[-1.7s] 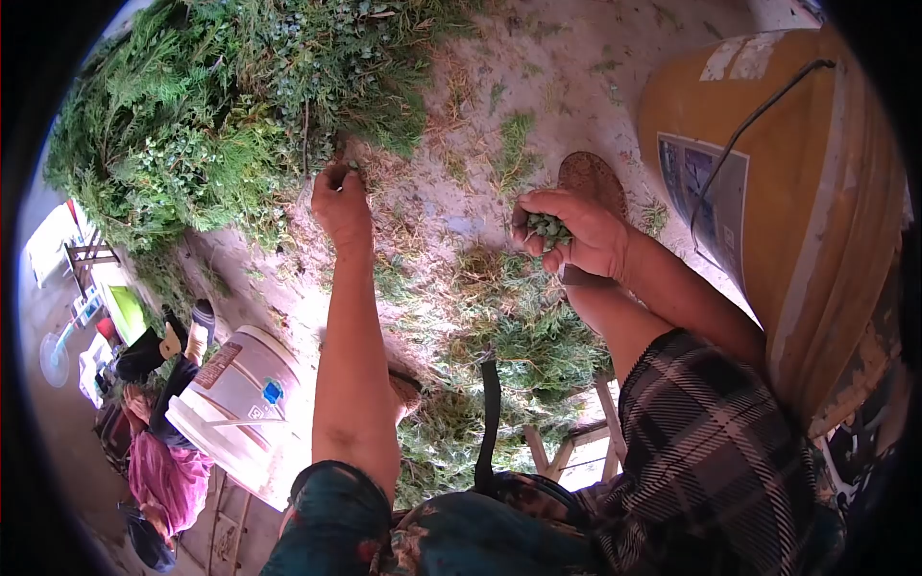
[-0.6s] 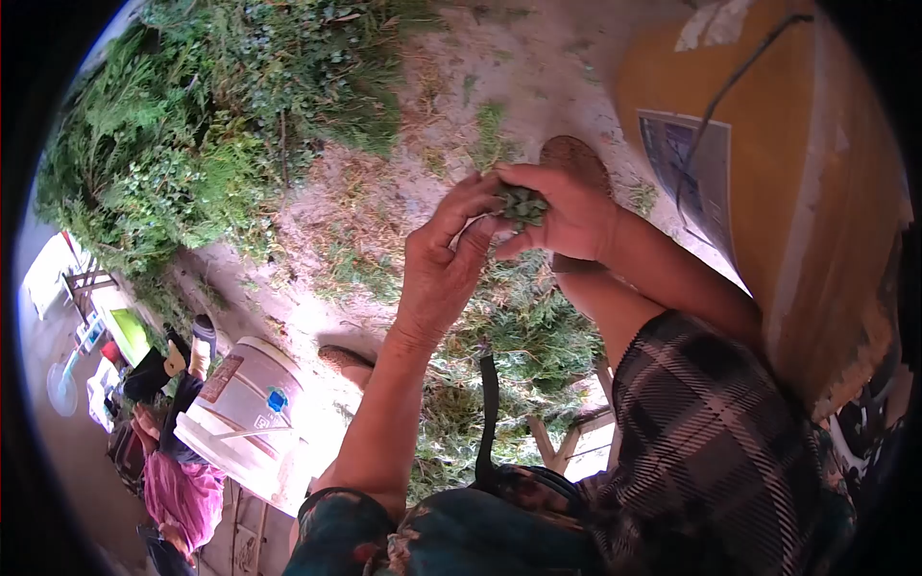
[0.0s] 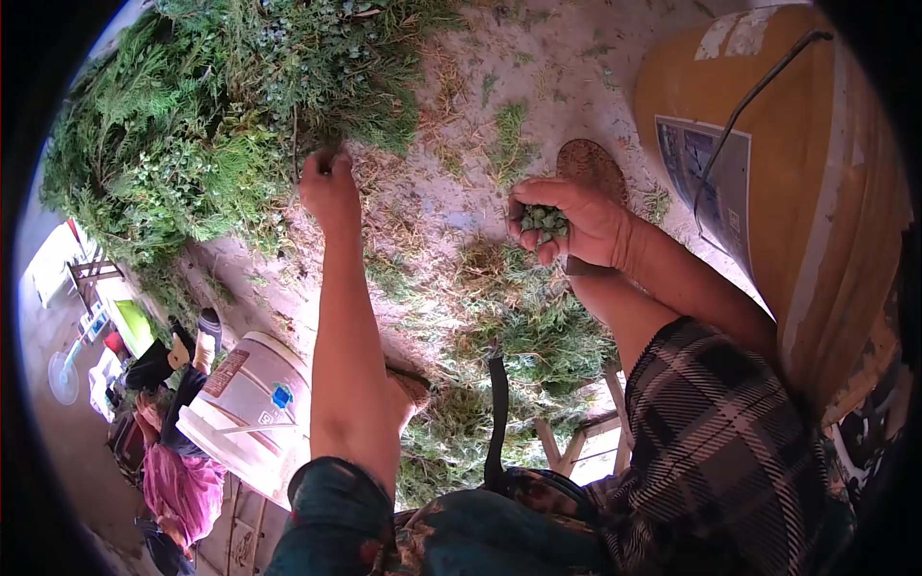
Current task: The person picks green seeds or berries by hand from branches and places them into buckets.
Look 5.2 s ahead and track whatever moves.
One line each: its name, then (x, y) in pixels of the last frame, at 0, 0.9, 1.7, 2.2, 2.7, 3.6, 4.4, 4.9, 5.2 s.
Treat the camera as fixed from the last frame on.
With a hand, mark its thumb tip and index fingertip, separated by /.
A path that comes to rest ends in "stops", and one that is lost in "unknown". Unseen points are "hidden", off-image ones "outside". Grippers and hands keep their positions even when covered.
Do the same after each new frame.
handful of green berries: (543, 222) (539, 204) (543, 213) (542, 214) (542, 213) (543, 217) stops
left hand: (345, 153)/(326, 150) (441, 187)/(441, 174) (340, 197)/(339, 186) (333, 147)/(325, 150) (339, 141)/(333, 134) (409, 203)/(410, 183) (379, 224)/(373, 174) (324, 259)/(296, 229) (463, 348)/(465, 302)
right hand: (521, 187)/(518, 212) (531, 165)/(511, 189) (527, 179)/(514, 199) (526, 180)/(516, 200) (526, 180)/(514, 199) (530, 183)/(514, 204) stops

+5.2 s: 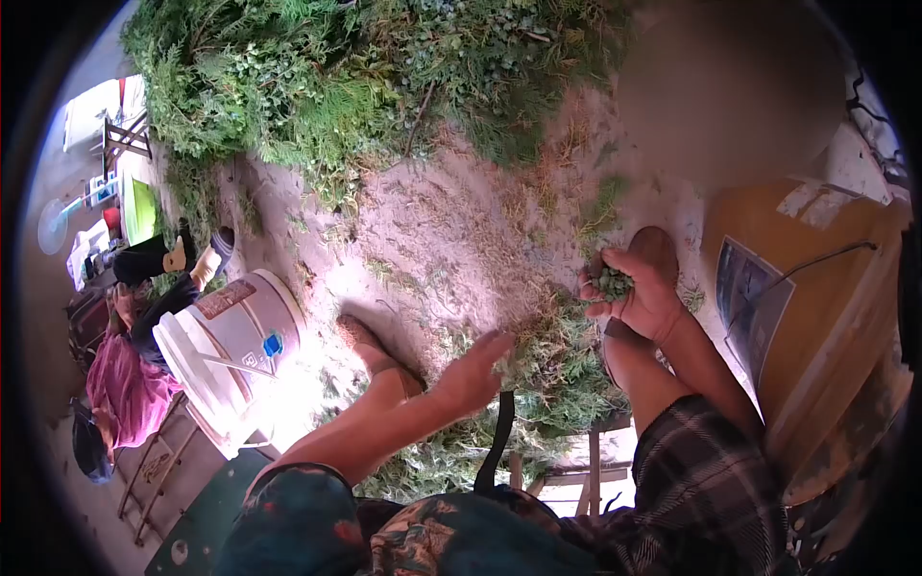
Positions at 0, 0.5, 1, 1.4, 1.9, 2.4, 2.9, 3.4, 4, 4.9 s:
handful of green berries: (612, 284) (609, 282) (614, 288) (611, 286) (595, 294) (522, 309) (494, 341) (507, 323) (530, 266) hidden
leafy cypress sprig: hidden hidden (426, 232) (426, 232) (409, 224) (426, 278) (442, 291) (415, 285) hidden hidden
left hand: (490, 366)/(508, 327) (403, 209)/(373, 171) (418, 240)/(412, 231) (399, 258)/(398, 251) (397, 229)/(392, 218) (415, 288)/(413, 270) (429, 300)/(418, 284) (399, 281)/(411, 273) (461, 324)/(465, 311) (518, 295)/(513, 292)
right hand: (612, 251)/(600, 266) (612, 250)/(599, 265) (606, 251)/(602, 272) (601, 245)/(600, 265) (580, 256)/(582, 274) (483, 280)/(489, 281) (453, 319)/(462, 321) (485, 300)/(465, 306) (531, 219)/(498, 244) (507, 240)/(527, 255)

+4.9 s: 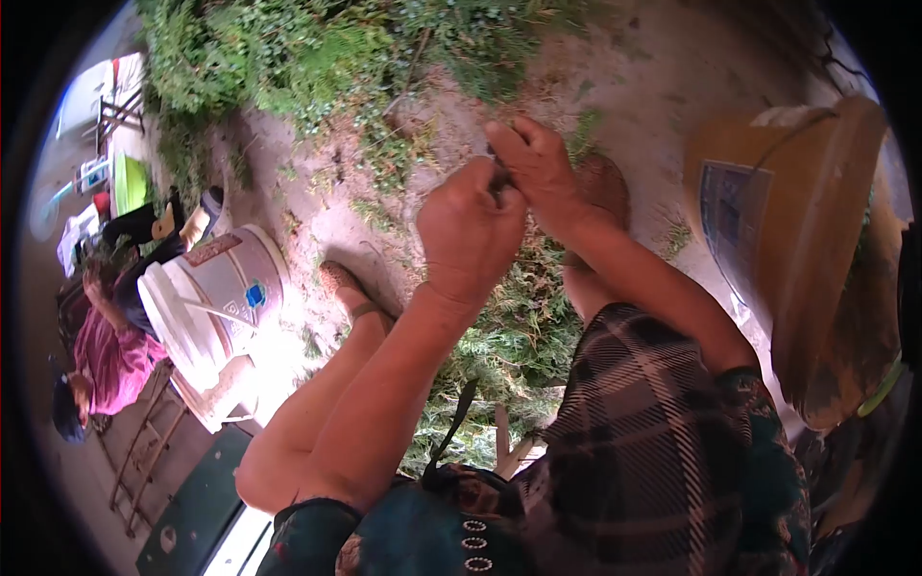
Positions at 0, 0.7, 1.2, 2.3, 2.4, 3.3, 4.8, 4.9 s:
handful of green berries: hidden (514, 185) (479, 201) (499, 193) (501, 194) (514, 187) (519, 197) (521, 199)
left hand: (498, 182)/(494, 181) (385, 223)/(383, 218) (429, 188)/(429, 178) (376, 187)/(374, 183) (374, 186)/(369, 184) (404, 196)/(406, 188) (396, 163)/(396, 159) (392, 164)/(394, 159)
right hand: (487, 133)/(507, 154) (504, 143)/(493, 173) (451, 176)/(451, 184) (473, 164)/(476, 186) (474, 166)/(479, 189) (493, 157)/(496, 179) (492, 165)/(502, 190) (494, 167)/(503, 191)

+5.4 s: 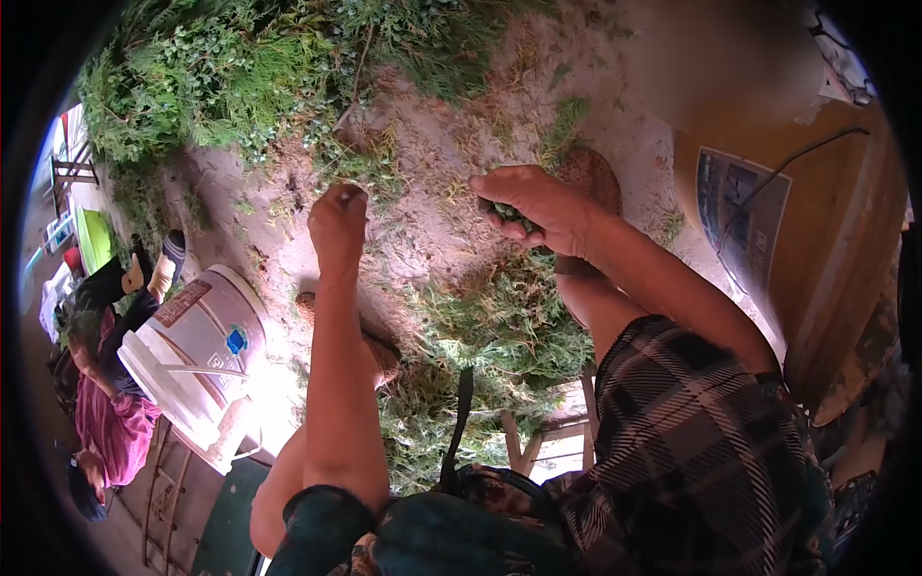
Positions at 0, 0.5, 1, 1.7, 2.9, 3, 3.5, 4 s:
handful of green berries: (510, 215) (506, 212) (498, 204) (486, 193) (523, 176) (526, 175) (524, 186) hidden
left hand: (363, 194)/(361, 191) (357, 209)/(353, 203) (413, 205)/(423, 204) (454, 218)/(458, 225) (386, 193)/(388, 195) (397, 191)/(403, 190) (441, 196)/(444, 170) (473, 187)/(464, 163)
right hand: (477, 181)/(489, 206) (473, 182)/(486, 206) (464, 190)/(458, 200) (474, 195)/(471, 190) (529, 147)/(534, 157) (512, 180)/(519, 176) (502, 168)/(492, 168) (484, 174)/(483, 181)

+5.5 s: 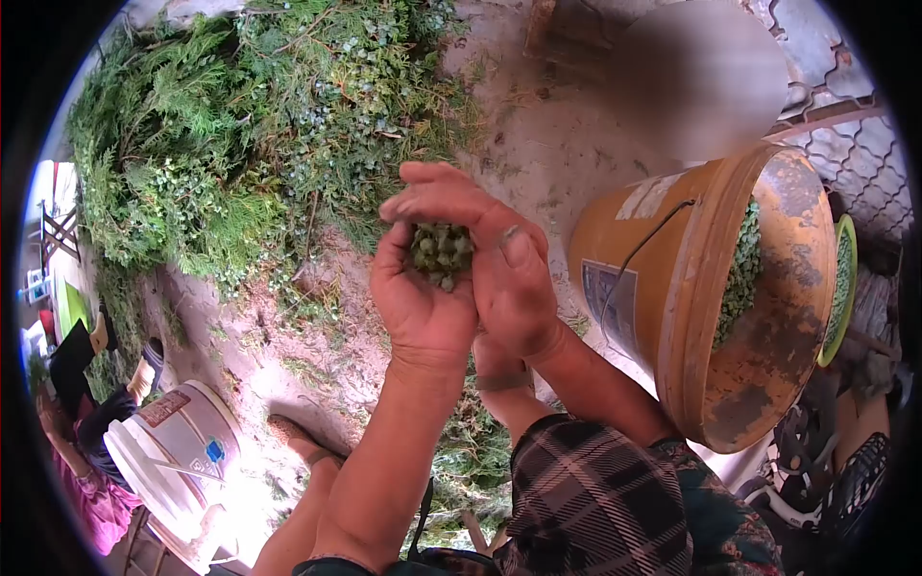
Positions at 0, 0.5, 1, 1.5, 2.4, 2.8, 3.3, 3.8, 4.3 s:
handful of green berries: (439, 251) (618, 265) hidden hidden hidden hidden hidden hidden hidden
small handful of green berries: hidden hidden hidden hidden hidden hidden (357, 316) (421, 323) (412, 328)
left hand: (393, 226)/(408, 196) (562, 205)/(632, 165) (346, 331)/(347, 330) (328, 353)/(329, 350) (365, 333)/(362, 328) (344, 305)/(331, 298) (352, 323)/(354, 310) (321, 296)/(302, 288) (366, 329)/(364, 319)
right hand: (520, 236)/(415, 225) (571, 211)/(535, 174) (461, 285)/(452, 303) (447, 288)/(452, 291) (398, 308)/(392, 328) (402, 320)/(402, 338) (402, 306)/(395, 313) (414, 303)/(407, 320) (403, 306)/(389, 318)

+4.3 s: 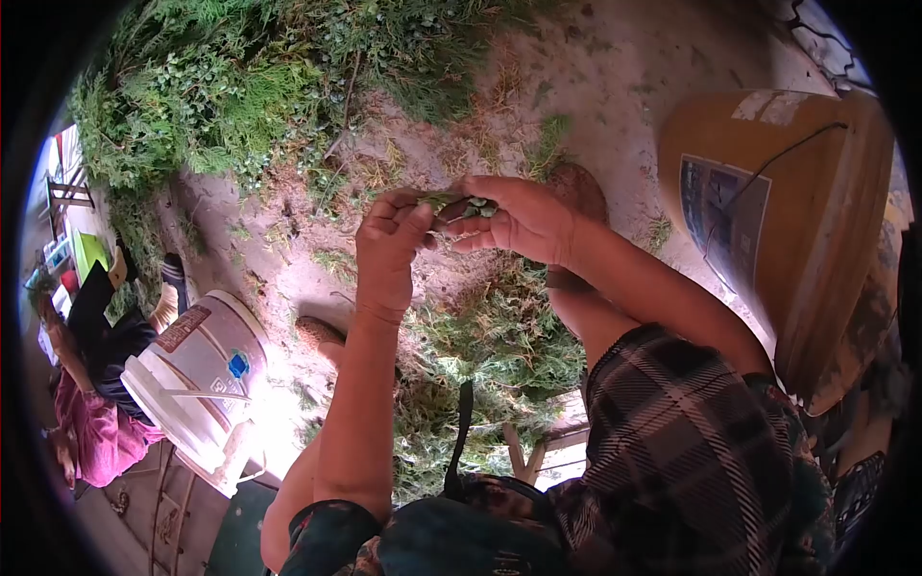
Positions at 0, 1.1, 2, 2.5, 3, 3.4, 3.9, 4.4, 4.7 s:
small handful of green berries: (481, 207) hidden (487, 226) (480, 221) (488, 215) (495, 210) (485, 192) (482, 193) (478, 187)
small sprig with berries: hidden hidden (322, 213) (363, 214) (432, 205) (418, 205) (435, 203) (443, 196) (446, 194)
left hand: (423, 206)/(420, 194) (409, 222)/(410, 213) (335, 209)/(315, 207) (348, 216)/(361, 199) (425, 210)/(440, 217) (404, 195)/(425, 188) (420, 197)/(440, 185) (434, 199)/(453, 182) (432, 199)/(445, 192)
right hand: (472, 179)/(452, 194) (466, 208)/(464, 213) (474, 204)/(468, 217) (459, 188)/(458, 209) (439, 207)/(437, 194) (473, 182)/(470, 195) (467, 198)/(465, 180) (456, 205)/(450, 199) (466, 201)/(459, 196)

